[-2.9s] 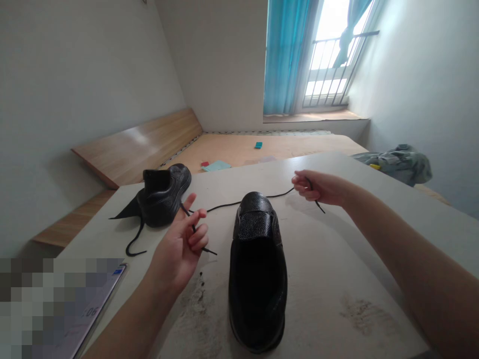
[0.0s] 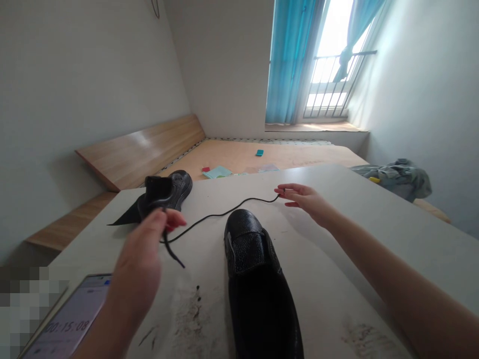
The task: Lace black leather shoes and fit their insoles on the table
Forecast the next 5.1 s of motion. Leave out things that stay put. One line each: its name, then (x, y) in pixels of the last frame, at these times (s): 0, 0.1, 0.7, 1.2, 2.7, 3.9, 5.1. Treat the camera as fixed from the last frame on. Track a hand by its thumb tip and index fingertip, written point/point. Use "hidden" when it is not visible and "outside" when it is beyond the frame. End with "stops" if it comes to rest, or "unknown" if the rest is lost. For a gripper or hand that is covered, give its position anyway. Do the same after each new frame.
black shoelace: (223, 213) (226, 212) (219, 218) (222, 218) (212, 222) (204, 227) (197, 217)
left hand: (168, 216)/(181, 224) (197, 223)/(200, 241) (238, 271)/(246, 266) (235, 274)/(254, 262) (233, 288)/(264, 271) (229, 266)/(245, 247) (201, 244)/(213, 240)
right hand: (282, 191)/(277, 189) (281, 192)/(275, 193) (277, 239)/(285, 249) (271, 243)/(283, 250) (261, 233)/(259, 236) (273, 203)/(275, 209) (251, 214)/(249, 220)

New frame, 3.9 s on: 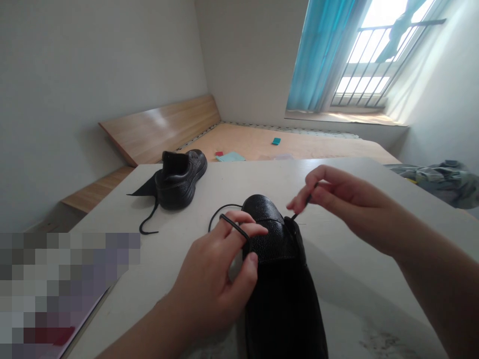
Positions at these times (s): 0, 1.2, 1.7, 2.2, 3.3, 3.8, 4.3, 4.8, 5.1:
black leather shoe: (278, 271) (277, 274) (272, 292) (273, 294) (282, 295) (273, 299) (275, 303) (272, 311) (273, 304)
black shoelace: (223, 206) (217, 195) (214, 203) (206, 211) (221, 216) (242, 233) (229, 214) (241, 226) (244, 213)
left hand: (248, 250)/(266, 233) (220, 224)/(233, 221) (199, 201)/(203, 195) (186, 202)/(191, 187) (228, 255)/(219, 254) (237, 227)/(218, 223) (237, 216)/(239, 206) (237, 240)/(250, 197) (235, 238)/(244, 188)
right hand: (306, 189)/(306, 196) (270, 201)/(265, 207) (254, 218)/(249, 219) (265, 230)/(260, 231) (278, 216)/(263, 223) (260, 242)/(263, 253) (252, 245)/(240, 245) (243, 270)/(239, 265) (252, 249)/(258, 267)

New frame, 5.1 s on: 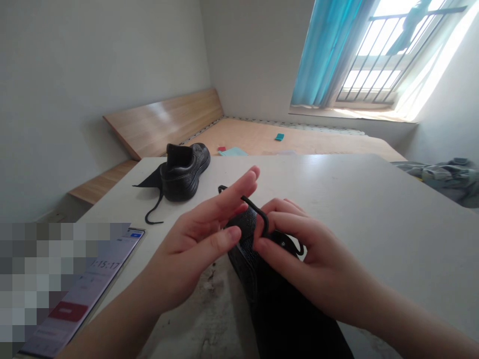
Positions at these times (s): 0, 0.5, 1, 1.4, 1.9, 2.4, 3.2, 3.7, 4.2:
black leather shoe: (275, 287) (275, 290) (275, 299) (274, 300) (274, 299) (274, 300) (277, 288) stops
black shoelace: (249, 202) (241, 216) (199, 235) (221, 224) (222, 223) (222, 223) (257, 230) (228, 187) (283, 225)
left hand: (239, 225)/(249, 176) (225, 205)/(239, 208) (230, 231)/(216, 252) (228, 249)/(208, 267) (233, 244)/(216, 264) (234, 251)/(216, 271) (195, 219)/(209, 208) (200, 192)/(204, 148) (203, 191)/(233, 193)
right hand: (255, 237)/(261, 253) (262, 226)/(268, 248) (242, 268)/(244, 252) (259, 265)/(241, 251) (256, 261)/(239, 249) (250, 252)/(239, 255) (283, 207)/(280, 217) (272, 246)/(272, 249) (336, 177)/(350, 182)

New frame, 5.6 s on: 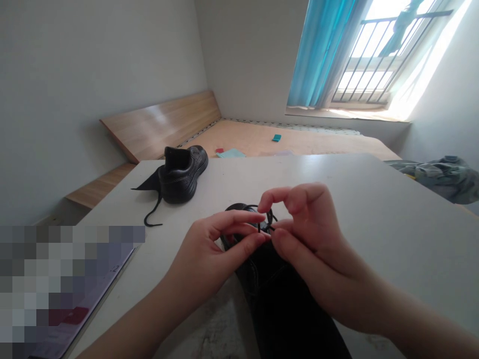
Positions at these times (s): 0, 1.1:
black shoelace: (267, 221) (252, 210)
right hand: (278, 228)/(277, 217) (255, 227)/(261, 241)

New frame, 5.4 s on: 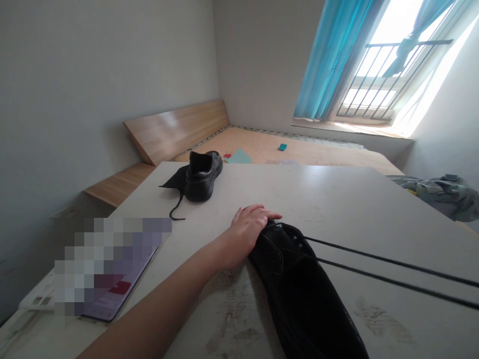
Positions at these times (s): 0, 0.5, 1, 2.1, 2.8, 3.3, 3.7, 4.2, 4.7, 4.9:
black leather shoe: (298, 284) (299, 277) (293, 272) (293, 272) (293, 272) (291, 268) (291, 265) (291, 269) (287, 264) (280, 258)
black shoelace: hidden hidden (290, 202) (241, 236) (272, 226) (273, 225) (270, 225) (269, 225) (268, 218) (269, 210)
left hand: (263, 216)/(281, 219) (290, 244)/(299, 207) (256, 192)/(262, 212) (203, 164)/(212, 177) (264, 233)/(257, 236) (258, 236)/(268, 242) (256, 234)/(259, 240) (250, 245)/(243, 254) (255, 234)/(244, 239) (250, 220)/(253, 216)

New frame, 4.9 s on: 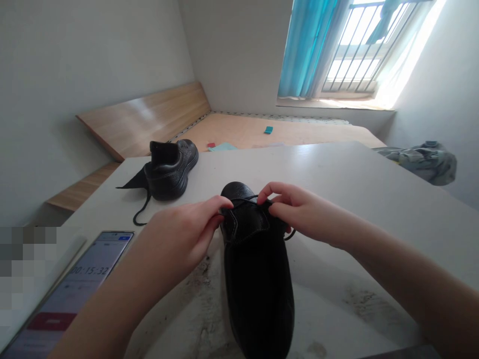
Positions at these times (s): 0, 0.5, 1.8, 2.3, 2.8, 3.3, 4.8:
black leather shoe: (256, 259) (254, 261) (263, 272) (263, 272) (263, 272) (263, 272) (253, 267)
black shoelace: (244, 201) (244, 200) (240, 203) (242, 207) (240, 203) (254, 211) (247, 172)
left hand: (220, 218)/(227, 211) (226, 221)/(227, 218) (242, 248)/(242, 249) (242, 228)/(240, 234) (235, 232)/(246, 228) (240, 234)/(241, 234) (222, 203)/(233, 201)
right hand: (268, 213)/(258, 208) (268, 212)/(263, 213) (248, 241)/(252, 247) (244, 239)/(264, 239) (237, 242)/(255, 234) (244, 235)/(254, 265) unknown

